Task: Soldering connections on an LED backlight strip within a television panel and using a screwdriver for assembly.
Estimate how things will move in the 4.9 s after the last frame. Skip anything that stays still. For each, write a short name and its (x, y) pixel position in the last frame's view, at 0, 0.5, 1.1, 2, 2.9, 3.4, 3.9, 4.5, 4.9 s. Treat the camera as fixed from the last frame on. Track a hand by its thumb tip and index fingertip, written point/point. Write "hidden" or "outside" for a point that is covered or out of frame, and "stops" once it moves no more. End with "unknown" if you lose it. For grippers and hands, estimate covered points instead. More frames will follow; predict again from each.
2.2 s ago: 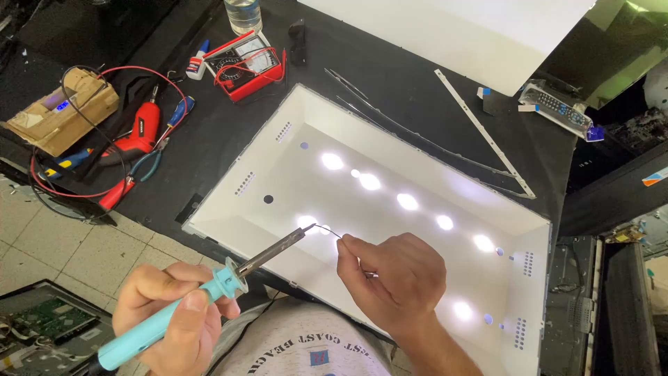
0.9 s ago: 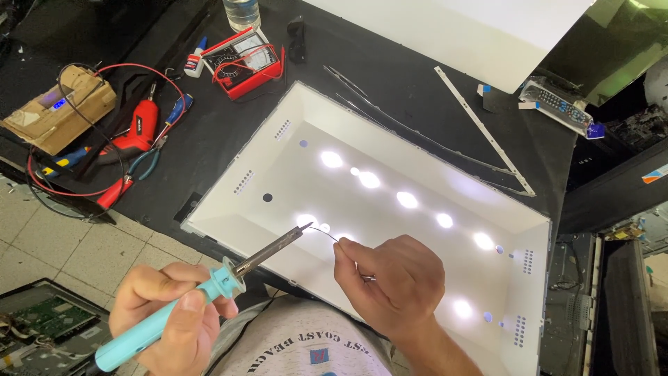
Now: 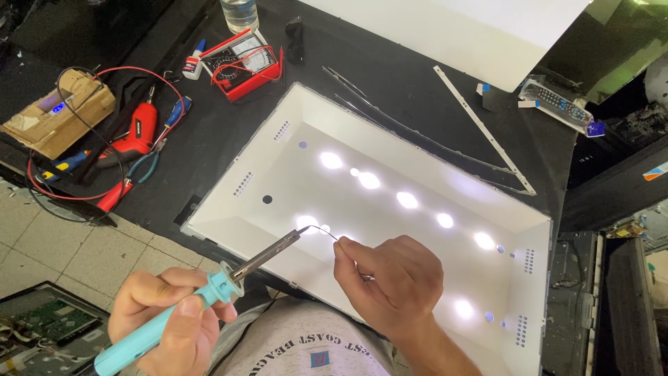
thin coiled solder wire: (339, 242) (338, 244) (337, 244) (337, 245) (333, 244) (333, 245) (334, 246) (328, 251) (324, 253)
right hand: (349, 240)/(349, 251) (348, 241)/(348, 251) (345, 243)/(347, 253) (347, 244)/(348, 252) (341, 244)/(343, 253) (344, 243)/(344, 254) (343, 245)/(344, 254) (339, 248)/(339, 259) (334, 251)/(333, 262)

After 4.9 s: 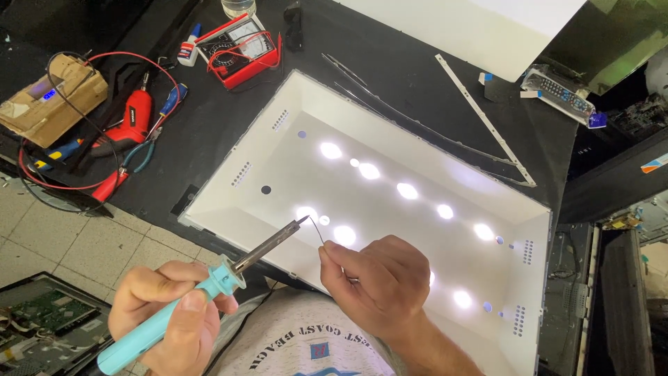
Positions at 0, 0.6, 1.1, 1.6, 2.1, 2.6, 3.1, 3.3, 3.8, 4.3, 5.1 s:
thin coiled solder wire: (325, 244) (324, 244) (327, 244) (332, 243) (334, 242) (336, 238) (337, 235) (336, 235) (332, 237) (325, 240) (325, 239)
left hand: (199, 295)/(180, 297) (200, 295)/(180, 298) (197, 296)/(180, 298) (190, 295)/(177, 295) (186, 294)/(174, 296) (185, 293)/(171, 295) (187, 290)/(173, 291) (186, 287)/(173, 290) (191, 288)/(178, 288) stops
right hand: (335, 242)/(335, 253) (337, 241)/(335, 253) (342, 240)/(338, 254) (343, 240)/(343, 251) (344, 240)/(343, 246) (345, 235)/(347, 242) (345, 233)/(347, 241) (345, 234)/(347, 240) (342, 235)/(342, 243) (339, 237)/(335, 245) (336, 236)/(335, 246)

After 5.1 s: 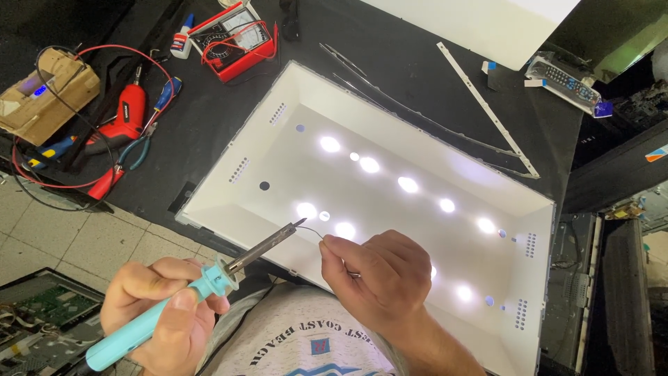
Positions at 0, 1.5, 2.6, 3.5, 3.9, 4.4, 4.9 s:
light blue soldering iron: (206, 285) (221, 299) (222, 299) stops
left hand: (189, 292)/(175, 294) (217, 315)/(195, 313) (215, 318)/(193, 312) (217, 318)/(196, 307) (219, 318)/(198, 308) stops
right hand: (335, 236)/(334, 247) (336, 232)/(335, 241) (340, 229)/(339, 237) (341, 227)/(342, 236) (342, 227)/(340, 237) (336, 235)/(334, 246) (339, 234)/(337, 243)

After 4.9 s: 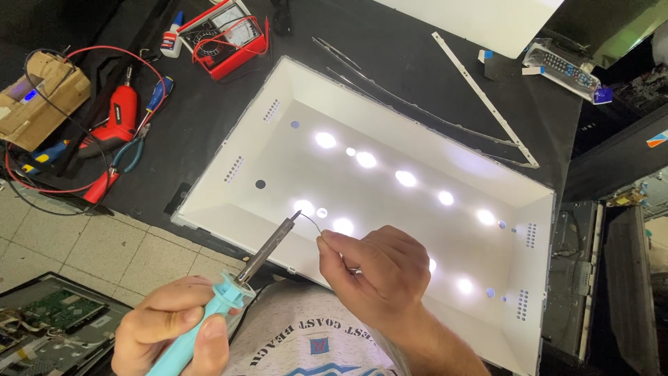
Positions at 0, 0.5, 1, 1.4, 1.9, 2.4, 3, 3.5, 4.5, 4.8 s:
light blue soldering iron: (221, 302) (220, 302) (218, 301) (219, 299) (148, 286) (67, 273) (172, 217) (197, 258) (189, 261) (201, 272)
thin coiled solder wire: (322, 235) (322, 233) (322, 232) (322, 232) (317, 220) (200, 122) (201, 135) stops
blue and yellow screwdriver: (158, 95) (158, 95) (158, 95) (158, 95) (158, 95) (158, 95) (158, 95) (173, 93) (64, 291) (100, 321)
left hand: (218, 321)/(194, 314) (216, 323)/(192, 313) (213, 320)/(193, 313) (213, 318)/(191, 311) (133, 300)/(113, 300) (94, 285)/(53, 290) (145, 256)/(167, 235) (169, 99)/(158, 95) (87, 299)/(62, 276) (107, 327)/(94, 317)
right hand: (334, 232)/(332, 241) (332, 232)/(332, 239) (332, 231)/(332, 240) (332, 230)/(333, 237) (320, 223)/(316, 231) (190, 122)/(190, 124) (153, 249)/(155, 252) (193, 268)/(179, 276) (191, 279)/(179, 282) (208, 279)/(195, 298)

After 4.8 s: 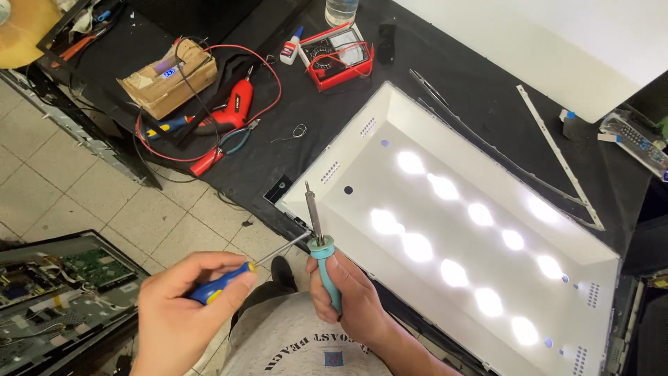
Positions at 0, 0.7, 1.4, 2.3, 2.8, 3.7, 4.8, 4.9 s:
light blue soldering iron: (322, 250) (324, 259) (297, 250) (296, 247) (300, 253) (301, 260) (321, 256) (325, 248)
blue and yellow screwdriver: (243, 272) (250, 262) (222, 262) (217, 249) (220, 255) (225, 250) (293, 103) (285, 106)
left hand: (251, 278)/(242, 267) (258, 273)/(252, 258) (226, 265)/(219, 257) (209, 263)/(212, 242) (223, 255)/(219, 254) (224, 267)/(243, 240) (291, 111)/(287, 106) (279, 119)/(282, 111)
right hand: (330, 257)/(310, 272) (323, 275)/(310, 275) (293, 267)/(295, 266) (295, 264)/(303, 267) (297, 272)/(314, 277) (292, 276)/(305, 281) (302, 262)/(299, 252) (310, 255)/(304, 250)

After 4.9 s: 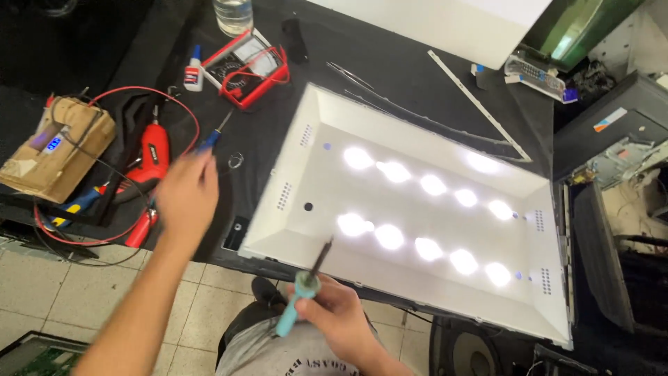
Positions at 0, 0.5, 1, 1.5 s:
light blue soldering iron: (307, 285) (278, 301) (112, 297) (29, 281)
left hand: (210, 162)/(209, 152) (299, 327)/(271, 308) (102, 317)/(89, 312) (16, 290)/(23, 282)
right hand: (294, 301)/(286, 294) (280, 309)/(265, 314) (230, 172)/(230, 149) (227, 168)/(227, 169)

